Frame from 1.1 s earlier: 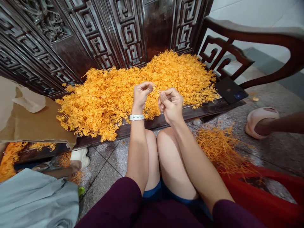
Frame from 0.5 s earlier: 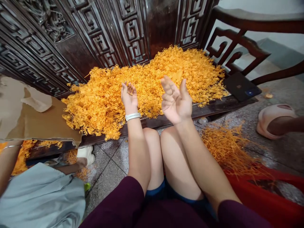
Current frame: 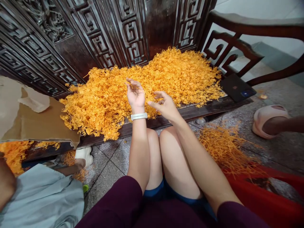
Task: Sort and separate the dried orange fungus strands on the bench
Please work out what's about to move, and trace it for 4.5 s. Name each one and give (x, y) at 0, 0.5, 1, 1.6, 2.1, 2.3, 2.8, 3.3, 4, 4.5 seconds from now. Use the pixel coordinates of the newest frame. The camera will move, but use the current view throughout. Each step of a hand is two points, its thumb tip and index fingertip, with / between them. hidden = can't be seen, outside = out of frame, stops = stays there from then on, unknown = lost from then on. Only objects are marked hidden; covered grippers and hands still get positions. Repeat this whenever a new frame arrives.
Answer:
small bunch of orange fungus strands: (132, 84) (141, 81) (161, 87) (134, 87) (145, 88) (146, 88) (148, 85) (151, 90) (166, 86) hidden
thin orange fungus strand: hidden hidden hidden hidden (158, 104) (170, 94) (171, 94) (179, 91) (172, 86) (179, 85)
left hand: (127, 82)/(134, 76) (132, 77)/(144, 74) (164, 83)/(164, 84) (129, 86)/(133, 81) (136, 76)/(141, 82) (138, 73)/(142, 80) (152, 73)/(150, 80) (155, 80)/(154, 85) (172, 80)/(169, 84) (179, 82)/(179, 87)
right hand: (148, 102)/(153, 93) (157, 95)/(160, 93) (166, 90)/(170, 89) (157, 124)/(160, 126) (158, 107)/(157, 105) (171, 92)/(169, 94) (171, 95)/(170, 93) (175, 90)/(181, 86) (171, 89)/(170, 90) (181, 85)/(176, 89)

